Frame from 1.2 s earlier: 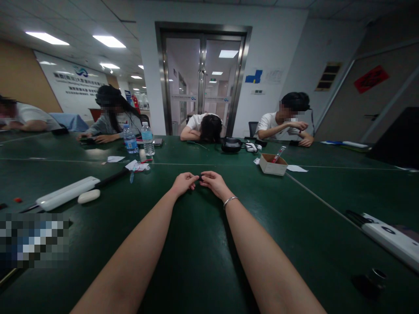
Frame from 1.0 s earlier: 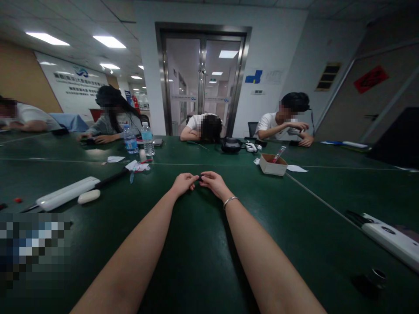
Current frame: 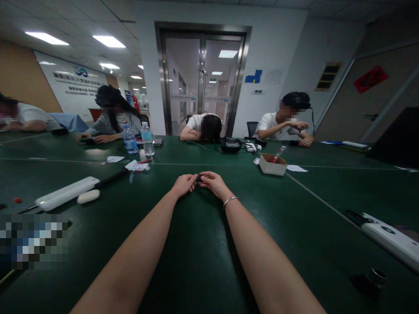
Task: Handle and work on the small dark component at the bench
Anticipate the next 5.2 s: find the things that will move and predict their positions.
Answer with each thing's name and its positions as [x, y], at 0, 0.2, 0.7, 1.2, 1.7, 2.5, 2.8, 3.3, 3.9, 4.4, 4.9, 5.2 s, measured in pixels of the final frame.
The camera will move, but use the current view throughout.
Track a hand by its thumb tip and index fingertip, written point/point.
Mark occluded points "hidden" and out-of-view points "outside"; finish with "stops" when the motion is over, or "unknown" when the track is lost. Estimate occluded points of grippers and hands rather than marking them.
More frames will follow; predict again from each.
left hand: [198, 175]/[196, 184] [199, 177]/[196, 184] [200, 180]/[196, 178] stops

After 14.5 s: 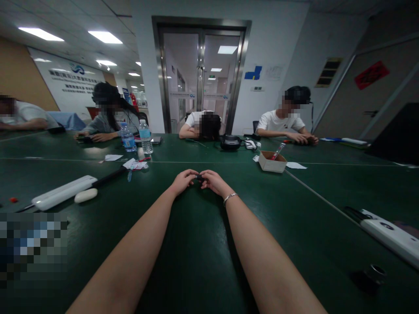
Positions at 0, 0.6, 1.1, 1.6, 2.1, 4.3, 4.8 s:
small dark component: [199, 178] [199, 178] [198, 178] [199, 178] [197, 176] [226, 217] [228, 216]
right hand: [202, 176]/[201, 174] [202, 176]/[201, 174] [203, 176]/[201, 174] [202, 176]/[201, 174] [199, 180]/[199, 174] [226, 219]/[225, 218] [223, 216]/[226, 223]

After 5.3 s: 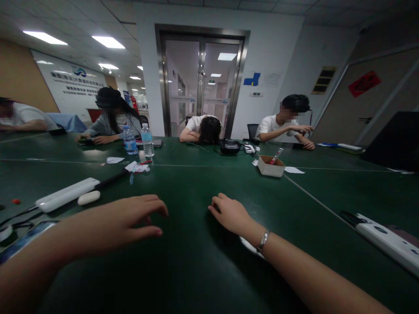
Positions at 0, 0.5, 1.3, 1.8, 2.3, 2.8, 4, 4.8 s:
small dark component: [230, 219] [232, 218] [188, 182] [187, 179] [200, 180] stops
left hand: [160, 229]/[165, 215] [232, 213]/[239, 213] [193, 177]/[191, 184] [191, 181]/[189, 177] [200, 180]/[198, 177] stops
right hand: [211, 208]/[215, 210] [216, 239]/[212, 227] [217, 191]/[221, 191] [203, 178]/[204, 173] [201, 181]/[201, 176] [200, 180]/[203, 178] [200, 179]/[203, 178] [200, 177]/[203, 179]

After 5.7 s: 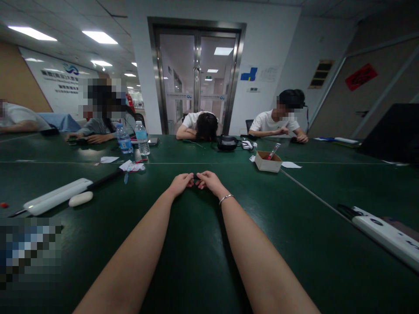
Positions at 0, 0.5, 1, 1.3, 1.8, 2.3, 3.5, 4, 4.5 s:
left hand: [194, 174]/[193, 181] [195, 175]/[193, 176] [194, 173]/[194, 173] [194, 175]/[193, 172] [194, 174]/[193, 178] [190, 171]/[189, 180] [194, 173]/[193, 181] [192, 170]/[190, 184] [193, 172]/[193, 179]

